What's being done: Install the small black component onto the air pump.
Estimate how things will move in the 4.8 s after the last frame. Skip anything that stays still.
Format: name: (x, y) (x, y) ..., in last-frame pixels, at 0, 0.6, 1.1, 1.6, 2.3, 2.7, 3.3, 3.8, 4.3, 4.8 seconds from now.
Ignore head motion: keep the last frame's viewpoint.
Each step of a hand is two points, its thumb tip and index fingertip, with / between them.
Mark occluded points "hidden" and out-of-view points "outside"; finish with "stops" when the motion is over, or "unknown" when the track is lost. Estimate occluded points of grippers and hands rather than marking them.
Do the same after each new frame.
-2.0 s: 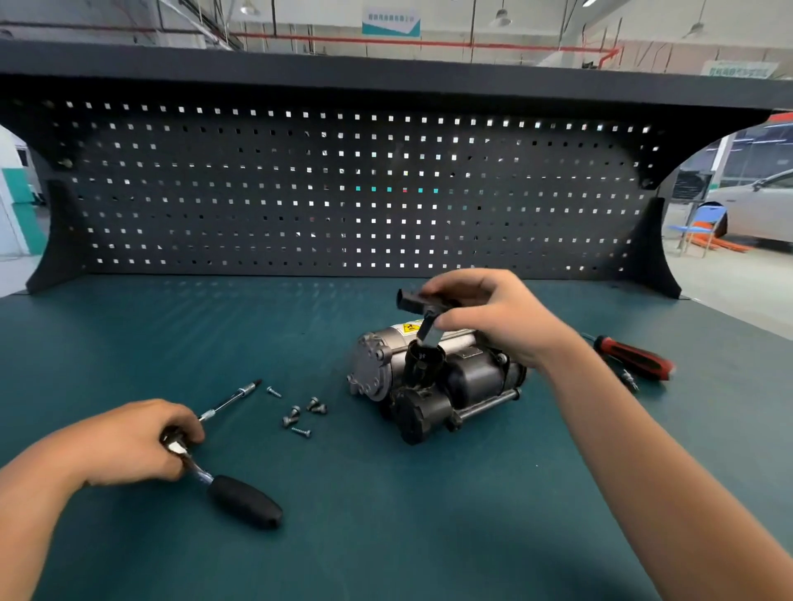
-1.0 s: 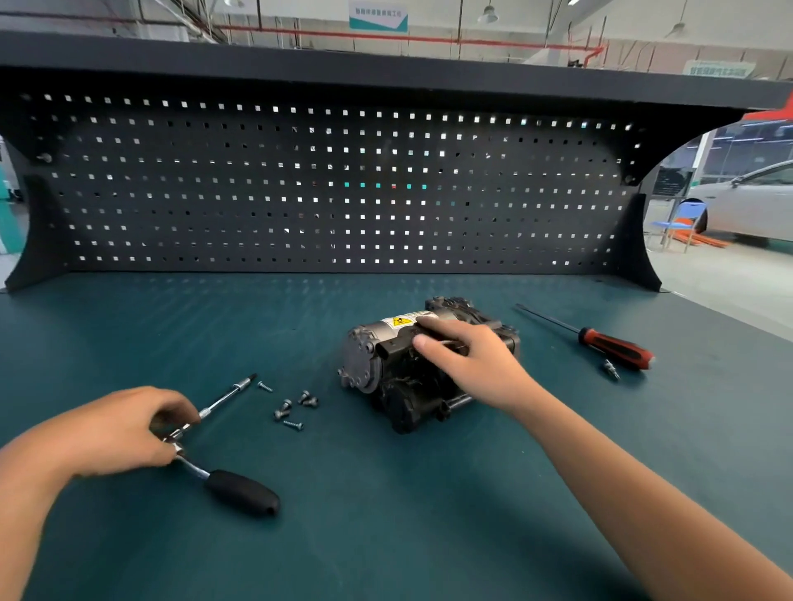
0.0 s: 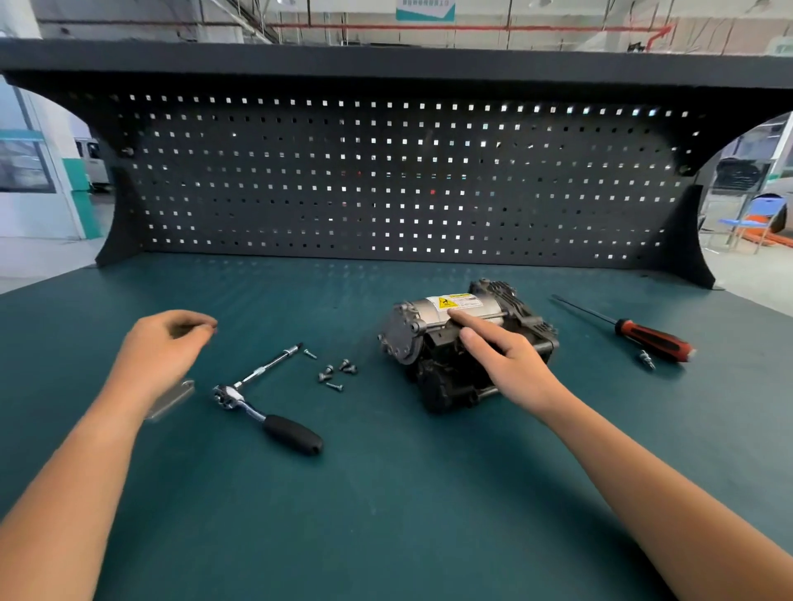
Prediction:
small silver bolt: (333, 385) (385, 370) (441, 354) (474, 321) (461, 340) (456, 346) (458, 346) (459, 345) (460, 344) (495, 317)
left hand: (206, 328)/(223, 325) (344, 373)/(352, 375) (433, 349)/(450, 336) (439, 319)/(455, 316) (436, 346)/(442, 314) (435, 345)/(443, 314) (436, 346)/(446, 313) (435, 351)/(443, 319) (434, 347)/(444, 313) (432, 342)/(436, 314)
right hand: (457, 333)/(445, 306) (485, 322)/(484, 296) (439, 363)/(439, 344) (470, 324)/(472, 311) (466, 339)/(464, 328) (461, 344)/(461, 336) (468, 345)/(465, 336) (464, 346)/(462, 338) (468, 343)/(469, 335) (494, 314)/(496, 311)

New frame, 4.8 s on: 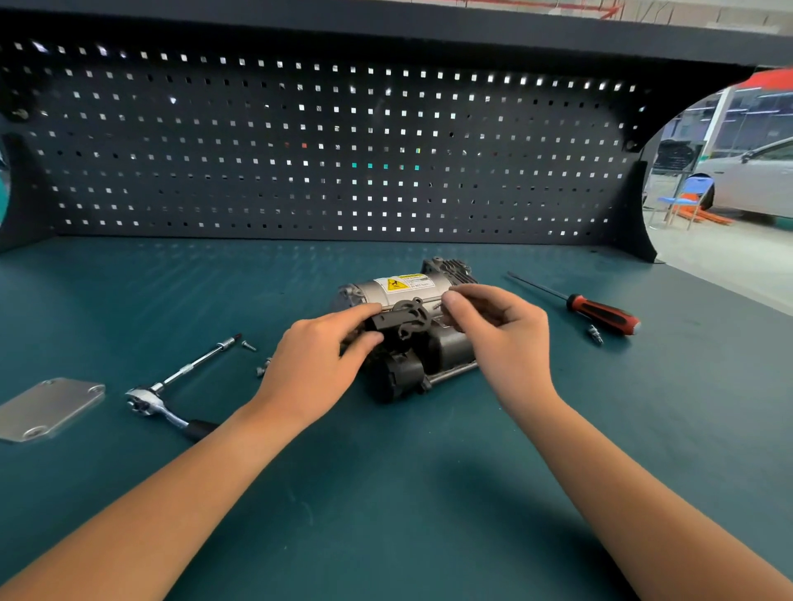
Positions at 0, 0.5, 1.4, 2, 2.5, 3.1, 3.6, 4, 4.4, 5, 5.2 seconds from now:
small silver bolt: (444, 299) (423, 300) stops
small silver bolt: (248, 346) (248, 346) (248, 346) (248, 346) (248, 346) (248, 346) (313, 338) (384, 329) (392, 336) (424, 307) (425, 308)
left hand: (377, 328)/(381, 297) (380, 336)/(384, 305) (376, 331)/(384, 301) (376, 330)/(389, 301) (375, 335)/(390, 301) (233, 338)/(250, 329) (237, 344)/(248, 344) (372, 322)/(373, 314) (385, 346)/(393, 344) (364, 336)/(372, 305) (364, 340)/(382, 314)
right hand: (443, 295)/(444, 292) (426, 288)/(424, 277) (425, 300)/(417, 292) (413, 297)/(413, 295) (417, 294)/(416, 285) (396, 334)/(417, 270) (479, 271)/(483, 256) (378, 346)/(378, 337) (390, 320)/(395, 320) (419, 310)/(425, 298) (422, 317)/(425, 307)

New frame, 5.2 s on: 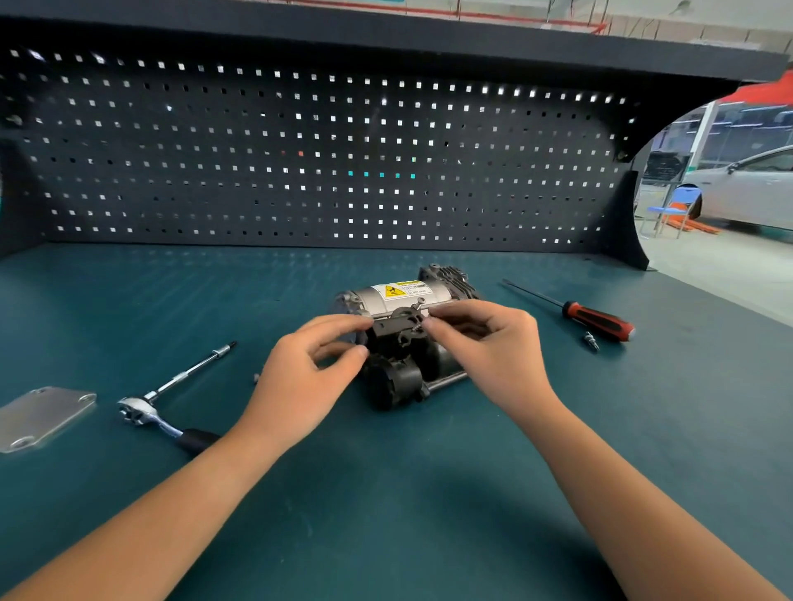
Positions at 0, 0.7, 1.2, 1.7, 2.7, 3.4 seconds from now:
small silver bolt: (424, 315) (410, 328) (402, 337) (405, 335) (405, 336) hidden
right hand: (421, 323)/(424, 313) (409, 338)/(407, 330) (413, 335)/(411, 324) (417, 334)/(414, 325) (416, 333)/(412, 326) (409, 335)/(405, 327)

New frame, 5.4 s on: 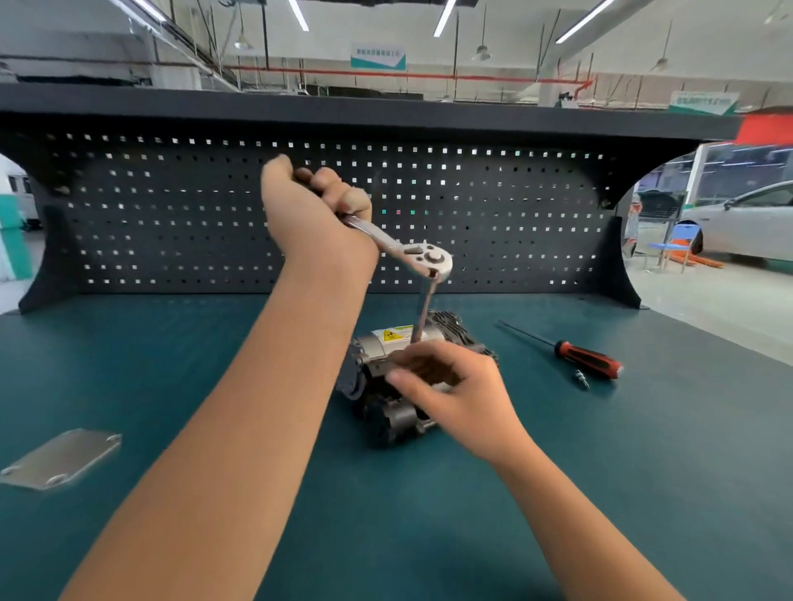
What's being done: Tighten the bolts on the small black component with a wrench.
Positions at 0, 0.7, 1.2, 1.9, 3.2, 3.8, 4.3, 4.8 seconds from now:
ratchet wrench with extension bar: (419, 258) (512, 280) (506, 282) (485, 271) (486, 275) (448, 253) (419, 240) (442, 264)
left hand: (292, 155)/(304, 176) (438, 142)/(446, 157) (428, 138)/(437, 158) (389, 130)/(403, 157) (380, 196)/(373, 185) (329, 176)/(332, 179) (294, 184)/(310, 190) (322, 180)/(330, 189)
right hand: (387, 374)/(392, 365) (416, 361)/(411, 357) (411, 362)/(405, 357) (408, 351)/(406, 352) (404, 356)/(402, 336) (410, 355)/(403, 321) (402, 351)/(388, 326) (399, 349)/(390, 331)

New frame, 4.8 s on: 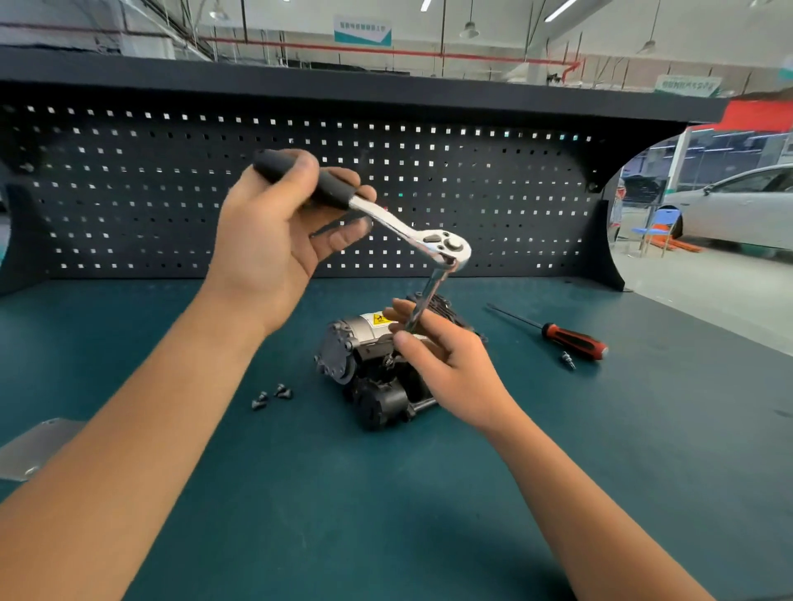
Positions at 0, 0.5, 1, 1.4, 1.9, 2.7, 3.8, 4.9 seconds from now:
ratchet wrench with extension bar: (435, 245) (425, 225) (440, 231) (405, 227) (455, 244) (442, 256) (451, 206) (458, 209)
left hand: (309, 155)/(319, 165) (331, 187)/(294, 186) (342, 168)/(328, 171) (279, 153)/(303, 163) (354, 175)/(335, 187) (334, 139)/(341, 161) (353, 107)/(366, 125) (367, 110)/(379, 133)
right hand: (391, 333)/(382, 314) (385, 312)/(385, 319) (399, 320)/(396, 329) (391, 326)/(372, 299) (397, 330)/(396, 321) (396, 329)/(389, 325) (409, 282)/(410, 285) (408, 286)/(409, 293)

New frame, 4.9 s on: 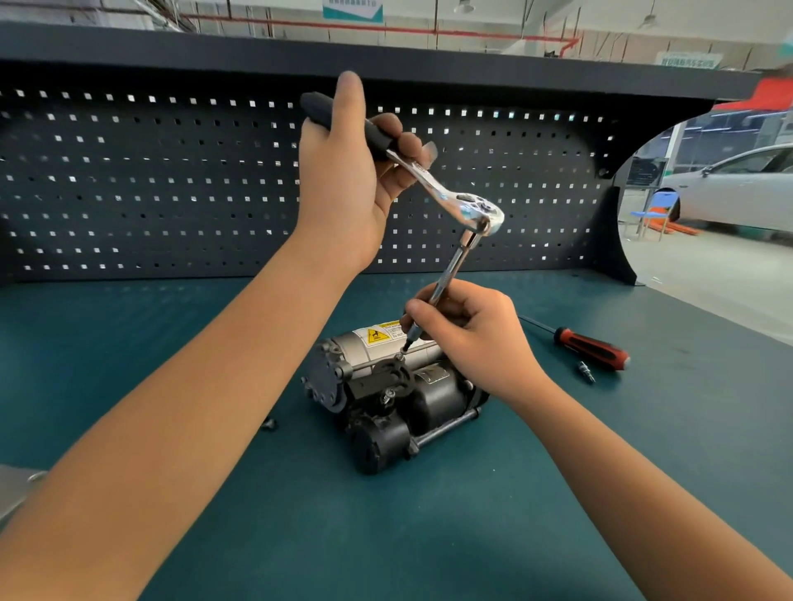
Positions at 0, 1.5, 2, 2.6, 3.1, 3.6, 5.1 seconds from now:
ratchet wrench with extension bar: (470, 211) (465, 209) (415, 205) (443, 220) (462, 207) (468, 203) (429, 216)
left hand: (353, 84)/(368, 114) (366, 125)/(371, 144) (334, 115)/(344, 138) (348, 108)/(364, 130) (369, 122)/(366, 145) (401, 97)/(412, 135) (382, 103)/(407, 121)
right hand: (408, 304)/(410, 314) (406, 298)/(403, 311) (404, 300)/(394, 295) (401, 312)/(394, 305) (404, 291)/(410, 299) (412, 297)/(414, 302) (403, 316)/(391, 308)

